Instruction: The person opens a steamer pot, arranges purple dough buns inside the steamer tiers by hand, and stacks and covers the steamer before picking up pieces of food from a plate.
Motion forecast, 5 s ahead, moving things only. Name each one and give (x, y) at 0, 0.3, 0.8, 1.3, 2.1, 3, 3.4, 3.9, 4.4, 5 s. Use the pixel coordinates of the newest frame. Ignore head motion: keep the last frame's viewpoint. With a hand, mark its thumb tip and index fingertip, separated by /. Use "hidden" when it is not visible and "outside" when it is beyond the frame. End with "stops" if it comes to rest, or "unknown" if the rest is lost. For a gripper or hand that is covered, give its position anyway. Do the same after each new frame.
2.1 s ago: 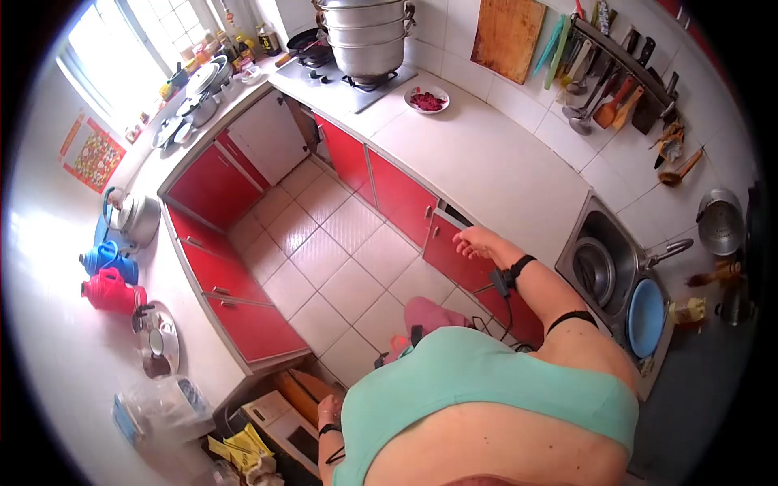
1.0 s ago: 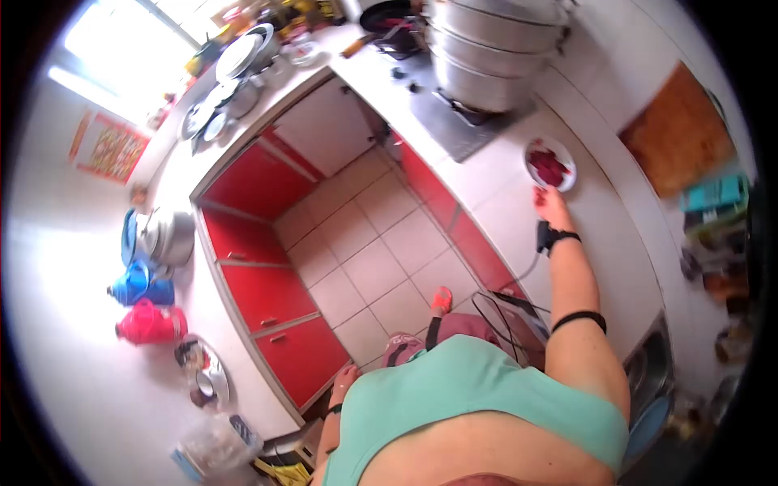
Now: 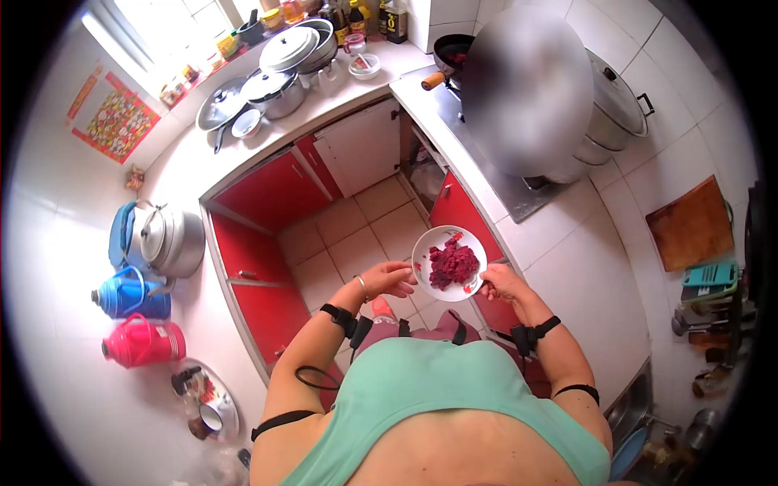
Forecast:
white bowl of purple food: (450, 262) (503, 254) (525, 242) (471, 172) (533, 256) (577, 300) (576, 308) stops
black frying pan with wooden handle: (453, 55) (453, 55) (453, 55) (453, 55) (471, 57) (471, 203) (535, 235) (580, 259) (597, 265) (605, 277)
metal spatula: hidden (475, 73) (475, 73) (475, 73) (473, 72) (463, 240) (523, 272) (580, 295) (590, 309) (592, 321)
left hand: (409, 270)/(415, 271) (368, 254)/(374, 256) (421, 221)/(426, 220) (418, 129)/(422, 137) (440, 82)/(436, 84) (403, 236)/(399, 235) (462, 267)/(457, 263) (521, 284)/(516, 278) (548, 288)/(544, 276) (563, 286)/(564, 276)
right hand: (483, 275)/(479, 280) (516, 282)/(512, 283) (542, 270)/(536, 271) (497, 194)/(492, 200) (531, 289)/(522, 288) (566, 320)/(562, 317) (551, 315)/(547, 322) (565, 323)/(585, 313) (592, 344)/(599, 330) (597, 357)/(601, 343)

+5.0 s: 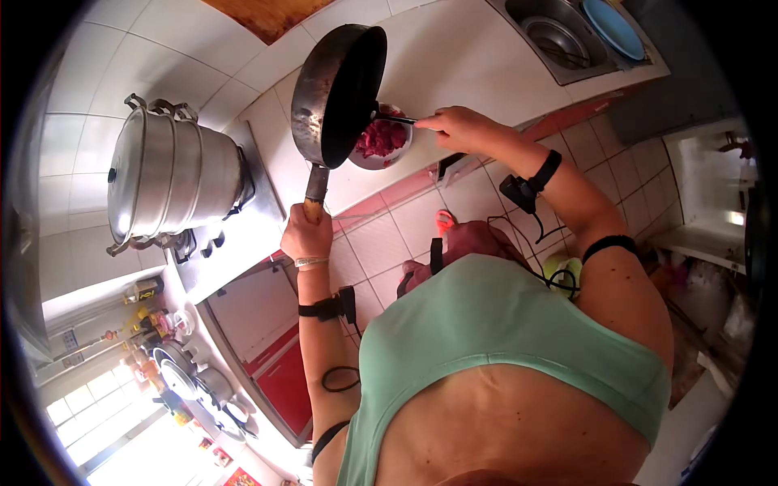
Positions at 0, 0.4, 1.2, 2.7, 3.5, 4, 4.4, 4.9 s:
black frying pan with wooden handle: (338, 96) (344, 95) (288, 174) (245, 355) hidden hidden hidden hidden
metal spatula: (395, 119) (389, 117) (374, 125) (263, 305) (277, 284) (289, 280) (277, 276) (244, 292)
left hand: (321, 209)/(307, 212) (317, 212)/(303, 213) (339, 280)/(339, 282) (296, 352)/(299, 353) (251, 277)/(255, 278) (255, 245)/(260, 242) (249, 254)/(253, 247) (253, 338)/(254, 335)
right hand: (439, 132)/(417, 126) (430, 131)/(408, 124) (434, 141)/(412, 134) (288, 304)/(294, 303) (294, 300)/(300, 300) (296, 301)/(302, 303) (287, 298)/(291, 298) (260, 299)/(265, 299)

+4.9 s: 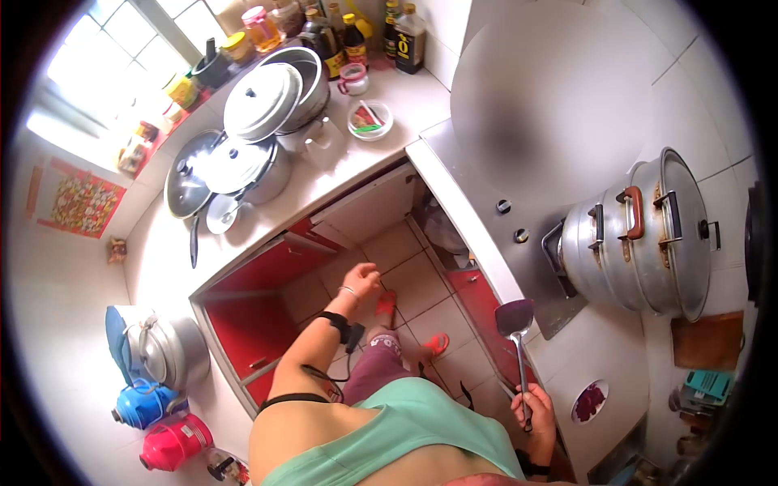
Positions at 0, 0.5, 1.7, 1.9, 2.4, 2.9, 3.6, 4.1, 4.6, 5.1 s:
metal spatula: (519, 352) (520, 332) (519, 294) (495, 287) (456, 275) (447, 272) (413, 242) (403, 238) (398, 230) (421, 240)
domed aluminum pot lid: (261, 101) (261, 99) (282, 78) (282, 78) (276, 79) stops
black wok with black handle: (196, 176) (196, 176) (196, 176) (196, 176) (196, 176) (196, 176) (196, 176) (193, 177) (169, 187) (151, 168)
glass wok lid: (192, 173) (192, 173) (192, 173) (192, 173) (192, 173) (192, 173) (192, 173) (191, 173) (167, 184) (148, 165)
left hand: (378, 271)/(376, 264) (249, 107)/(238, 102) (275, 66)/(274, 63) (262, 59)/(256, 58) (241, 111)/(235, 127) (236, 107)/(235, 116) (193, 219)/(195, 232) (193, 212)/(194, 224) (172, 226)/(173, 239) (140, 229)/(139, 248)
right hand: (528, 394)/(521, 391) (525, 380)/(519, 375) (524, 342)/(516, 338) (501, 337)/(493, 332) (458, 324)/(453, 319) (446, 321)/(442, 316) (422, 284)/(419, 280) (411, 284)/(409, 281) (406, 276)/(401, 274) (425, 287)/(418, 282)

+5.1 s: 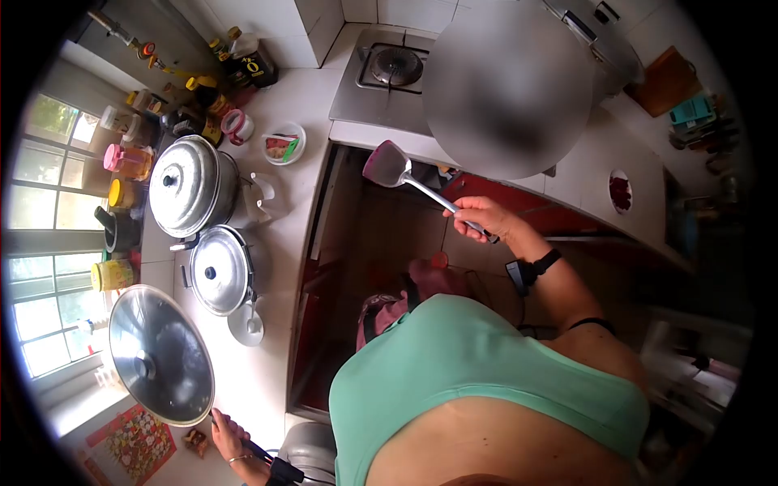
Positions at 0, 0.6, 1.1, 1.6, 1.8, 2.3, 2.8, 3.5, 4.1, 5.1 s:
metal spatula: (422, 187) (534, 212) (563, 228) (561, 227) (560, 220) (536, 182) (415, 195) (269, 358) (286, 331) (398, 252)
black wok with black handle: (163, 356) (301, 167) (402, 47) (406, 38) (402, 39) (394, 41) stops
glass wok lid: (158, 356) (300, 163) (404, 42) (408, 33) (404, 34) (396, 34) stops
white plastic lid holder: (267, 197) (267, 197) (267, 197) (267, 197) (267, 197) (267, 197) (267, 197) (261, 199) (316, 217) (608, 139)
left hand: (209, 407)/(225, 421) (305, 268)/(306, 290) (393, 99)/(383, 118) (401, 75)/(393, 91) (399, 76)/(392, 93) (382, 71)/(367, 75) (439, 214)/(439, 198) (295, 355)/(307, 349) (314, 342)/(323, 341) (420, 270)/(421, 275)
right hand: (457, 215)/(448, 218) (555, 245)/(546, 245) (573, 267)/(565, 265) (570, 264)/(561, 263) (570, 255)/(562, 256) (558, 218)/(547, 219) (473, 216)/(461, 223) (276, 219)/(269, 197) (318, 228)/(317, 226) (617, 139)/(614, 139)

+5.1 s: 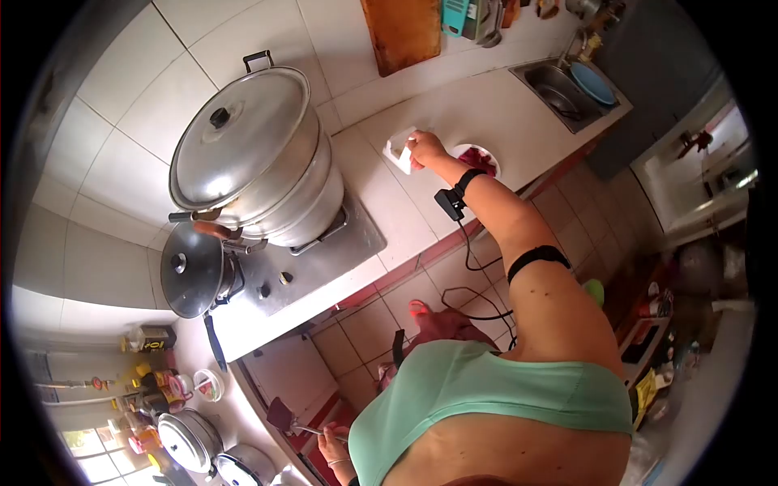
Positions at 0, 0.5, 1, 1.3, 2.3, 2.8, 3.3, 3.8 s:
metal spatula: (300, 426) (322, 440) (331, 426) (314, 426) (339, 476) (336, 477) (317, 451) (306, 424)
glass wok lid: (191, 267) (191, 267) (191, 267) (191, 267) (185, 275) (181, 276) (181, 334) (313, 329)
white plastic lid holder: (402, 148) (420, 128) stops
left hand: (324, 427)/(333, 425) (350, 434)/(356, 433) (350, 427)/(357, 425) (331, 426)/(342, 426) (350, 477)/(362, 477) (347, 479)/(358, 479) (327, 456)/(339, 459) (316, 430)/(326, 436)
right hand: (405, 143)/(405, 144) (414, 140)/(415, 134) (480, 159)/(490, 166) (435, 247)/(443, 250) (171, 275)/(172, 252) (165, 272)/(172, 261) (163, 322)/(172, 310) (307, 309)/(316, 290)

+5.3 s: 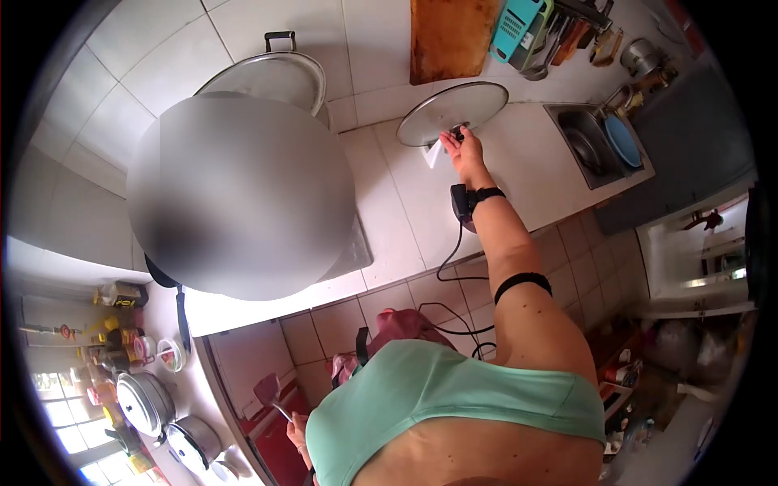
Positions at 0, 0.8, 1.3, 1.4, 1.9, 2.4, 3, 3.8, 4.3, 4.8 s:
metal spatula: (278, 407) (246, 388) (212, 381) (220, 391) (287, 353) (375, 351) (507, 315) (568, 348) (569, 333) (515, 298)
small plastic bowl with packets: (170, 355) (170, 355) (170, 355) (170, 355) (170, 355) (184, 365) (332, 329) (511, 156) (510, 126) (510, 126)
left hand: (293, 413)/(305, 418) (263, 389)/(267, 383) (221, 389)/(230, 373) (233, 402)/(245, 392) (168, 366)/(173, 365) (179, 370)/(183, 367) (325, 329)/(322, 317) (504, 156)/(501, 158) (495, 142)/(493, 137) (469, 268)/(467, 272)
right hand: (461, 125)/(455, 130) (379, 285)/(384, 291) (255, 402)/(257, 399) (254, 402)/(258, 402) (320, 377)/(331, 379) (392, 385)/(398, 390) (506, 346)/(505, 353) (549, 379)/(545, 381) (552, 365)/(547, 368) (530, 337)/(528, 344)

